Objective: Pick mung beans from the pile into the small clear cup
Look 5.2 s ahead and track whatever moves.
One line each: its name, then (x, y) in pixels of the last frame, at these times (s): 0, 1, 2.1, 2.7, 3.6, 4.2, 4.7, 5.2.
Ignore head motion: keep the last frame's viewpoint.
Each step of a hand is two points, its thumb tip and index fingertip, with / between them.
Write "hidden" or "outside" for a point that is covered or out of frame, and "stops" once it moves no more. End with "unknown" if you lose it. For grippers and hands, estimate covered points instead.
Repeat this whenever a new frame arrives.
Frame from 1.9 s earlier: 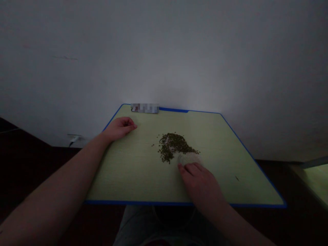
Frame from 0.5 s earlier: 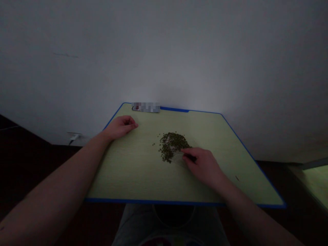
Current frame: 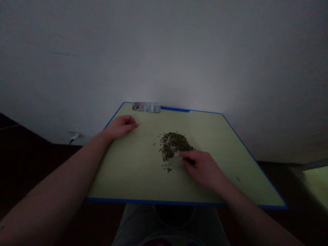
clear plastic protractor: (177, 162) (162, 171) (178, 191) (181, 193) (175, 175) (172, 167) (166, 171) (175, 170)
right hand: (185, 160)/(177, 155) (166, 164)/(156, 163) (187, 186)/(176, 182) (191, 191)/(180, 184) (184, 185)/(172, 181) (179, 174)/(170, 170) (171, 185)/(163, 178) (182, 185)/(171, 177)

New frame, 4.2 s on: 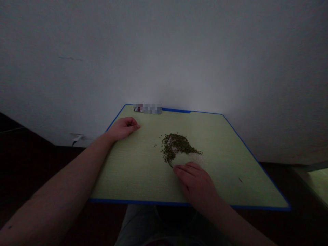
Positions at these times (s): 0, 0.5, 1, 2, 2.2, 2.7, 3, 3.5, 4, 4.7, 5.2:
clear plastic protractor: (174, 167) (168, 172) (176, 171) (176, 169) (177, 167) (180, 169) (176, 167) (177, 166) (181, 162) stops
right hand: (181, 175)/(171, 171) (173, 186)/(164, 179) (184, 186)/(172, 178) (184, 182)/(175, 176) (185, 180)/(175, 171) (188, 182)/(179, 175) (180, 180)/(172, 172) (183, 178)/(175, 171) (187, 175)/(178, 169) (188, 173)/(179, 169) (187, 172)/(178, 168)

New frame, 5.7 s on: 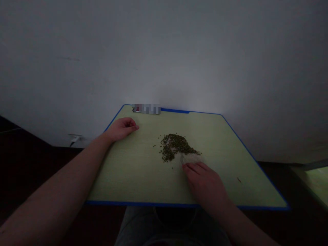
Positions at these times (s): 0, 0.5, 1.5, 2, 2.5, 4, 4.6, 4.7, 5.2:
clear plastic protractor: (184, 161) (183, 162) (178, 158) (166, 161) (169, 167) (171, 182) (177, 192) (177, 192) (170, 185)
right hand: (191, 173)/(182, 166) (189, 166)/(181, 165) (184, 159)/(178, 154) (174, 157)/(166, 152) (175, 162)/(167, 158) (175, 176)/(165, 172) (186, 189)/(176, 183) (187, 190)/(177, 187) (178, 183)/(170, 179)

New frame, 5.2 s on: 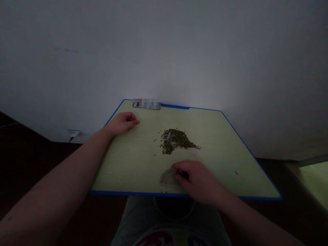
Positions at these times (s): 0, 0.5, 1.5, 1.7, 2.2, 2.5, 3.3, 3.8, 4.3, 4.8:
clear plastic protractor: (170, 176) (169, 182) (184, 184) (178, 180) (173, 182) (181, 184) (158, 169) (167, 163) (179, 166) (189, 161)
right hand: (178, 175)/(170, 171) (176, 177)/(167, 174) (192, 180)/(184, 178) (187, 177)/(179, 175) (182, 177)/(173, 176) (189, 180)/(181, 179) (158, 185)/(152, 175) (171, 178)/(162, 167) (188, 180)/(177, 170) (196, 168)/(188, 163)

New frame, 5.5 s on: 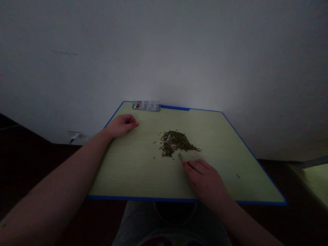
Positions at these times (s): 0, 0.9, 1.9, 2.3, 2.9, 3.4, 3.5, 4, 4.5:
clear plastic protractor: (183, 159) (176, 165) (181, 157) (179, 157) (174, 164) (177, 162) (179, 162) (177, 158) (181, 160)
right hand: (190, 170)/(182, 163) (187, 174)/(178, 170) (189, 162)/(180, 159) (187, 163)/(178, 160) (184, 169)/(174, 166) (185, 174)/(176, 166) (186, 174)/(177, 167) (184, 169)/(175, 163) (188, 171)/(180, 165)

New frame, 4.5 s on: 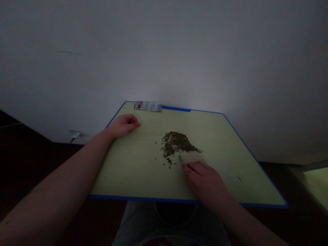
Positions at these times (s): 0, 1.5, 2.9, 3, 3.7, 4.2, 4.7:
clear plastic protractor: (182, 161) (174, 158) (178, 158) (179, 157) (177, 161) stops
right hand: (189, 172)/(181, 165) (178, 161)/(170, 160) (184, 164)/(176, 162) (184, 161)/(176, 160) (183, 164)/(175, 163) (181, 164)/(174, 162) (180, 162)/(172, 160)

